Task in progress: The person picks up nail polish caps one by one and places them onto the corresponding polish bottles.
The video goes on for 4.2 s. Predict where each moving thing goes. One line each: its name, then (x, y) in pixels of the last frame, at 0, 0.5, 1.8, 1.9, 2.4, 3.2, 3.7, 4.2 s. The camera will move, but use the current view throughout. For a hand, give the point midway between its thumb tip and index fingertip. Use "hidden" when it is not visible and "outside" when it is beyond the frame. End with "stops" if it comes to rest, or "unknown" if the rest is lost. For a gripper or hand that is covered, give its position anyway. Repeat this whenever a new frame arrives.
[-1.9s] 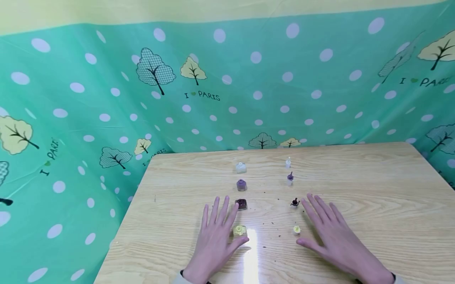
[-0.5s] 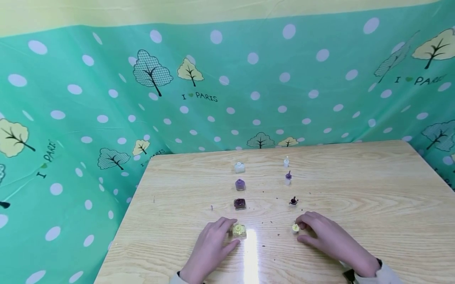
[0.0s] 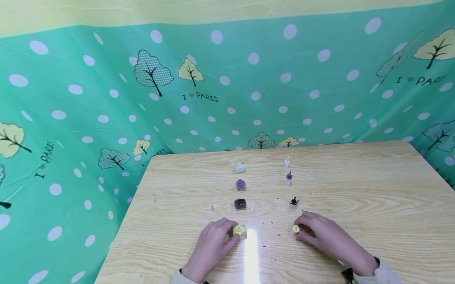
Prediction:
yellow nail polish bottle: (240, 232) (239, 232) (236, 225) (235, 225) (235, 224) (244, 222) (247, 223) (251, 225)
white cap with yellow brush: (296, 230) (294, 228) (294, 222) (295, 221) (289, 214) (277, 217) (273, 218) (268, 222)
left hand: (236, 235) (235, 235) (234, 228) (234, 228) (236, 226) (245, 225) (249, 226) (252, 227)
right hand: (294, 234) (291, 234) (290, 227) (290, 226) (285, 218) (273, 221) (270, 223) (266, 226)

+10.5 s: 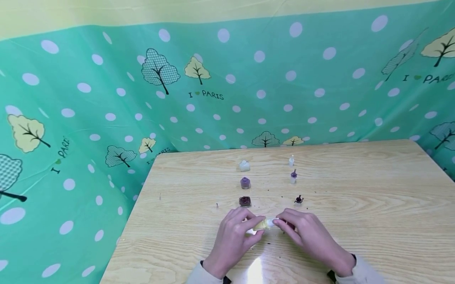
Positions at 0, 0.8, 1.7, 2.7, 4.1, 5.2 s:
yellow nail polish bottle: (259, 226) (260, 226) (261, 225) (260, 226) (254, 227) (251, 237)
white cap with yellow brush: (271, 222) (274, 223) (274, 223) (274, 225) (267, 225) (248, 232)
left hand: (262, 227) (263, 228) (264, 227) (265, 229) (258, 229) (247, 238)

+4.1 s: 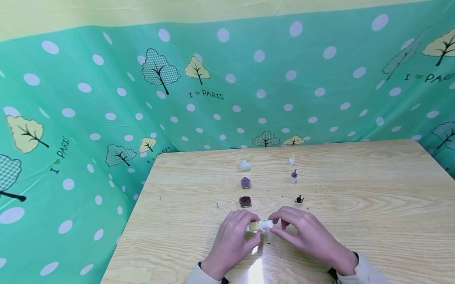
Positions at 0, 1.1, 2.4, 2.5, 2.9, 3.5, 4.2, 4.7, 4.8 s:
yellow nail polish bottle: (254, 226) (251, 237) stops
white cap with yellow brush: (267, 225) (248, 231) stops
left hand: (258, 229) (247, 237) (235, 220) (235, 219) (234, 210) (237, 204) (242, 202) stops
right hand: (268, 229) (281, 226) (301, 218) (302, 216) (304, 210) (300, 203) stops

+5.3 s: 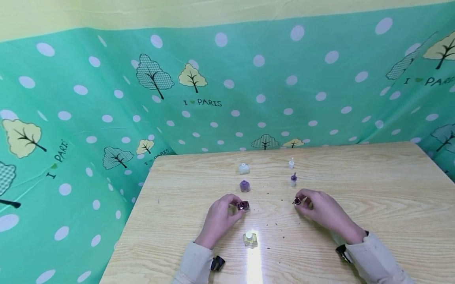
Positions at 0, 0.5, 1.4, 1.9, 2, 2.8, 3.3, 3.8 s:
dark red nail polish bottle: (243, 206) (240, 205) (241, 205) (247, 206) (248, 206) (255, 209) stops
white cap with dark red brush: (298, 201) (296, 200) (286, 200) (278, 204) (277, 204) (269, 208) stops
left hand: (240, 208) (238, 208) (242, 206) (247, 208) (248, 209) (256, 212) stops
right hand: (296, 206) (295, 203) (283, 202) (275, 207) (274, 208) (266, 212) stops

